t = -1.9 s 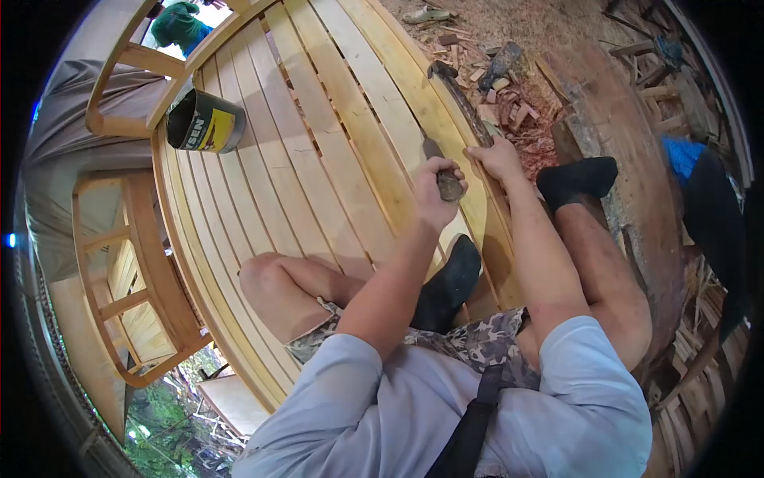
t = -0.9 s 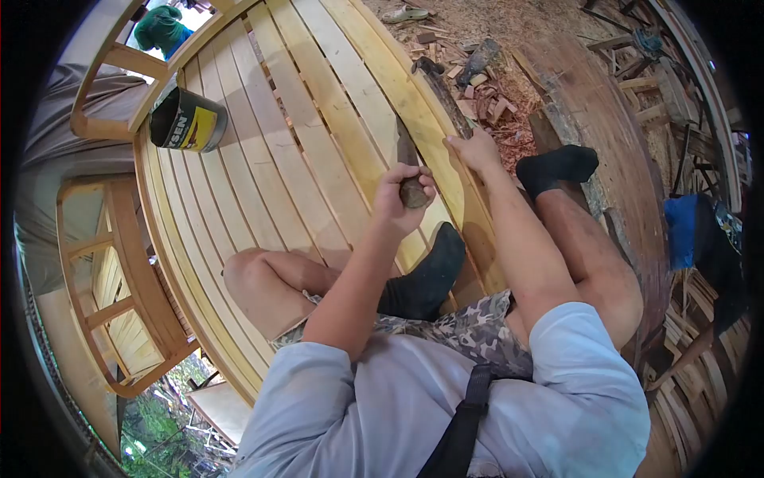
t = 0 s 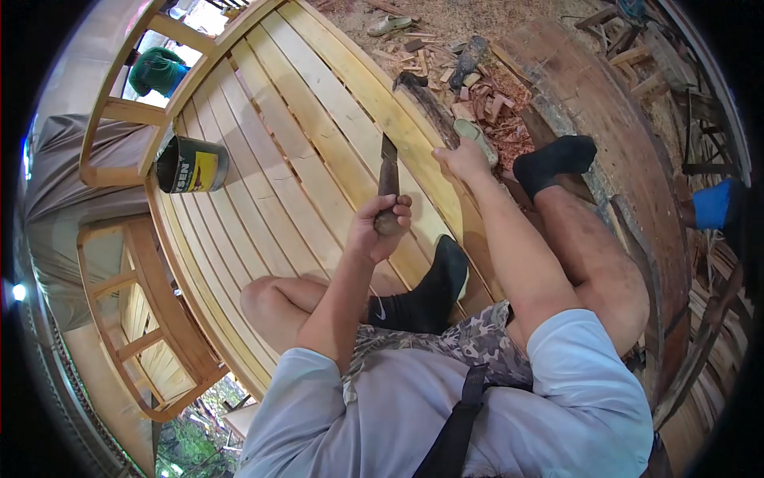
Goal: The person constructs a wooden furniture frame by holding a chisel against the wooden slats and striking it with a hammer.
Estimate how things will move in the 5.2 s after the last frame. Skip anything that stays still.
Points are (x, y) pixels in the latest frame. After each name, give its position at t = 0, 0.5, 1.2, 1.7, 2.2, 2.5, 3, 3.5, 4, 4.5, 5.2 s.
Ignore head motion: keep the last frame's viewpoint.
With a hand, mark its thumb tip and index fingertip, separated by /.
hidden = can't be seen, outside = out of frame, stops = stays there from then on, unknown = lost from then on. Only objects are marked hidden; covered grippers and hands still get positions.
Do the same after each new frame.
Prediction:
wood-handled chisel: (388, 182) (390, 183) (378, 191) (375, 195) (375, 195) (378, 192) (381, 190) (386, 189) stops
claw hammer: (432, 110) (432, 110) (423, 113) (436, 120) (439, 120) (437, 120) (441, 120) (430, 112) (368, 120) (376, 126) (394, 102)
left hand: (388, 198)/(398, 196) (390, 199)/(400, 198) (396, 203)/(395, 210) (394, 204)/(395, 207) (394, 202)/(393, 211) (396, 203)/(397, 207) (393, 203)/(396, 203) (391, 203)/(396, 201) (390, 204)/(394, 203) (394, 203)/(394, 204) (397, 187)/(397, 186)
right hand: (436, 152)/(460, 146) (437, 152)/(459, 144) (432, 156)/(454, 145) (443, 155)/(460, 152) (445, 157)/(469, 150) (445, 156)/(461, 152) (448, 157)/(469, 151) (443, 151)/(457, 142) (400, 159)/(414, 158) (402, 157)/(415, 154) (420, 144)/(428, 140)

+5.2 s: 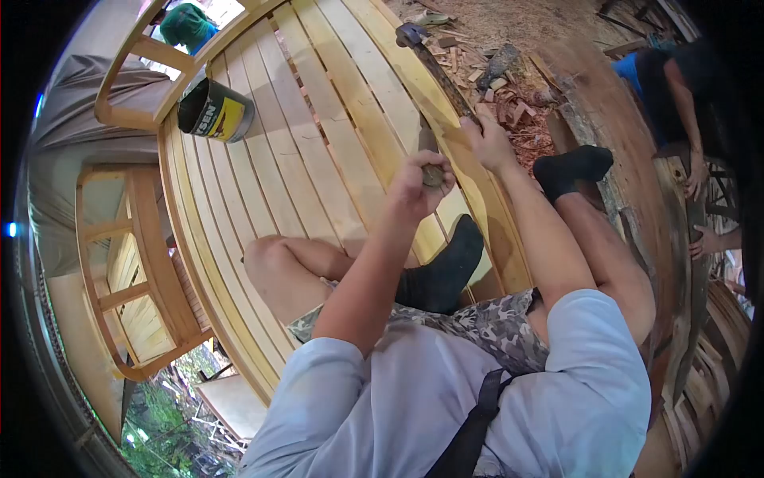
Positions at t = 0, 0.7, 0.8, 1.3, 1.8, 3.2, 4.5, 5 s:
wood-handled chisel: (429, 152) (411, 180) (411, 182) (389, 167) (399, 164) (395, 168) (388, 169) (389, 169)
claw hammer: (444, 79) (465, 87) (463, 87) (460, 91) (457, 91) (441, 98) (385, 115) (401, 107)
left hand: (441, 154)/(440, 154) (435, 207)/(427, 200) (433, 205)/(427, 200) (396, 187)/(398, 184) (418, 180)/(416, 181) (401, 188)/(406, 185) stops
right hand: (463, 122)/(468, 122) (468, 132)/(476, 126) (467, 133)/(475, 127) (467, 136)/(476, 140) (466, 136)/(474, 137) (456, 136)/(463, 136) (413, 145)/(427, 148) (423, 140)/(435, 142)

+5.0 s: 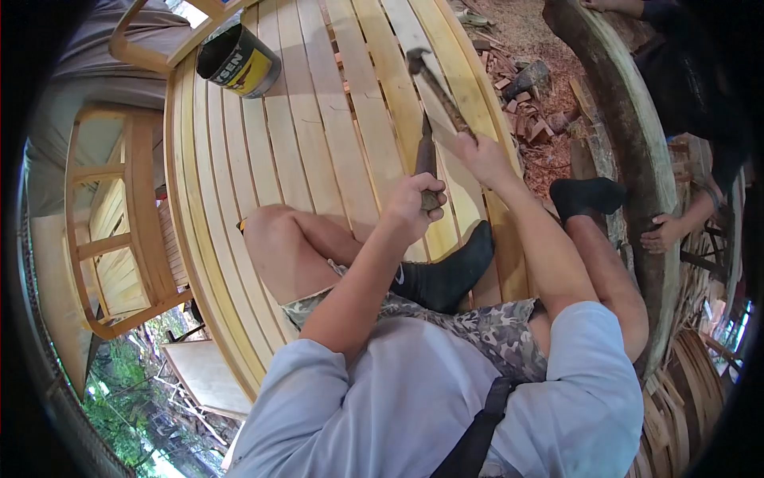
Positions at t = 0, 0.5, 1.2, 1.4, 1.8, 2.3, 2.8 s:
wood-handled chisel: (426, 159) (425, 187) (383, 180) (381, 180) (380, 181) (376, 185) (375, 188)
left hand: (437, 183)/(435, 181) (441, 217)/(435, 210) (396, 207)/(395, 201) (391, 209)/(392, 201) (392, 209)/(392, 201) (393, 206)/(387, 205) (396, 204)/(390, 206)
right hand: (460, 137)/(469, 142) (457, 142)/(466, 153) (461, 151)/(474, 164) (462, 150)/(474, 164) (461, 150)/(473, 164) (457, 152)/(468, 165) (454, 158)/(464, 168)

